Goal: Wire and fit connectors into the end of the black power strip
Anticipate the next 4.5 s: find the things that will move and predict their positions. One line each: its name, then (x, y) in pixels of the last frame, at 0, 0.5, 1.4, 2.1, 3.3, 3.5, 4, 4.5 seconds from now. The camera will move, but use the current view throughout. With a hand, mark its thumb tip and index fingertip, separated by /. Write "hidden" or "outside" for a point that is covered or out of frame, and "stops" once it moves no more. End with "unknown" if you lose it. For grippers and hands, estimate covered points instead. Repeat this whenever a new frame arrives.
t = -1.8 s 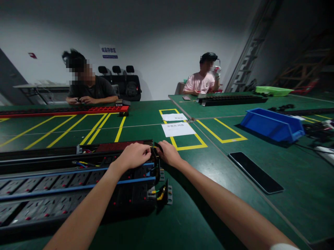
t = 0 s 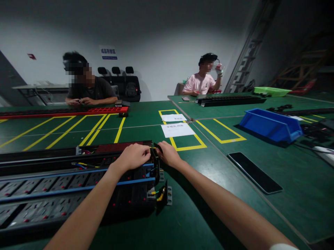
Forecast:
black plastic end cap: (165, 194) (165, 194) (167, 191) (189, 163) hidden hidden hidden hidden
black plastic end cap: (159, 172) (159, 172) (159, 172) (159, 172) (162, 167) (175, 164) (189, 161) hidden
right hand: (157, 148)/(158, 151) (157, 149)/(158, 151) (166, 191)/(160, 189) (187, 164)/(187, 156) (167, 170)/(163, 170) (181, 163)/(177, 161) (194, 162)/(191, 157) (159, 161)/(152, 157)

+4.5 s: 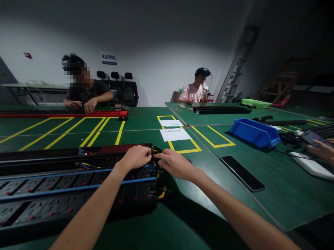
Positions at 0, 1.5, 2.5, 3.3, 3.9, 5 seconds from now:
black plastic end cap: (157, 151) (158, 151) (182, 163) (185, 161) (188, 163) (188, 163)
bunch of short yellow-green wires: hidden hidden hidden hidden (156, 153) (156, 167)
right hand: (160, 162)/(154, 158) (163, 152)/(157, 153) (189, 163)/(185, 159) (182, 162)/(178, 154) (160, 154)/(158, 146) (157, 170)/(156, 170)

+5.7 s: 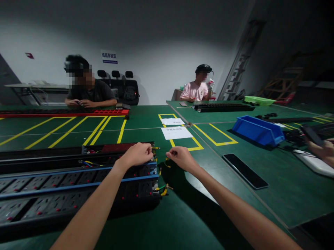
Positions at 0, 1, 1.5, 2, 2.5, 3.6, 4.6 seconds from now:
bunch of short yellow-green wires: (168, 161) (171, 157) stops
left hand: (151, 154)/(149, 156) (155, 151)/(154, 152) (167, 154)/(165, 150) (153, 151)/(151, 157) (151, 154)/(149, 159) stops
right hand: (168, 153)/(170, 158) (173, 165)/(170, 168) (180, 155)/(175, 150) (176, 159)/(177, 169) (175, 161)/(176, 169) (173, 162)/(174, 172) (172, 163)/(174, 173)

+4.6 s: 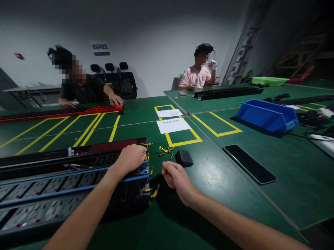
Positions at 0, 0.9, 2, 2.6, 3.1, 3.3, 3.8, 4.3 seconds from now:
right hand: (162, 163)/(164, 173) (161, 162)/(164, 173) (158, 171)/(156, 163) (162, 175)/(159, 169) (167, 171)/(164, 170) (166, 172)/(164, 174) (167, 170)/(162, 170) (162, 171)/(163, 174)

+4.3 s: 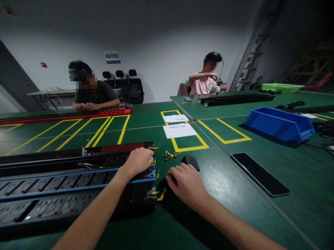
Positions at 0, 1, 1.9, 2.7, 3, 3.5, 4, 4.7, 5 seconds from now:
right hand: (169, 175)/(170, 178) (169, 171)/(165, 168) (168, 174)/(165, 172) stops

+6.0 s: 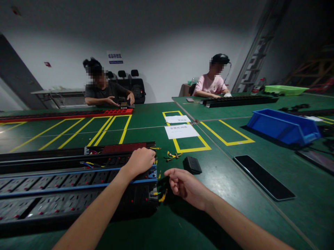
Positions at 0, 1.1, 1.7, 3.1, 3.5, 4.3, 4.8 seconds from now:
left hand: (152, 157)/(150, 163) (152, 156)/(150, 162) (152, 156)/(150, 162) (155, 157)/(151, 162) (167, 194)/(166, 188) (164, 197)/(162, 196) (163, 195)/(164, 199)
right hand: (170, 177)/(166, 175) (162, 184)/(162, 181) (161, 187)/(162, 184) (171, 168)/(172, 183) (215, 141)/(215, 150) (206, 150)/(208, 160) (205, 150)/(206, 159)

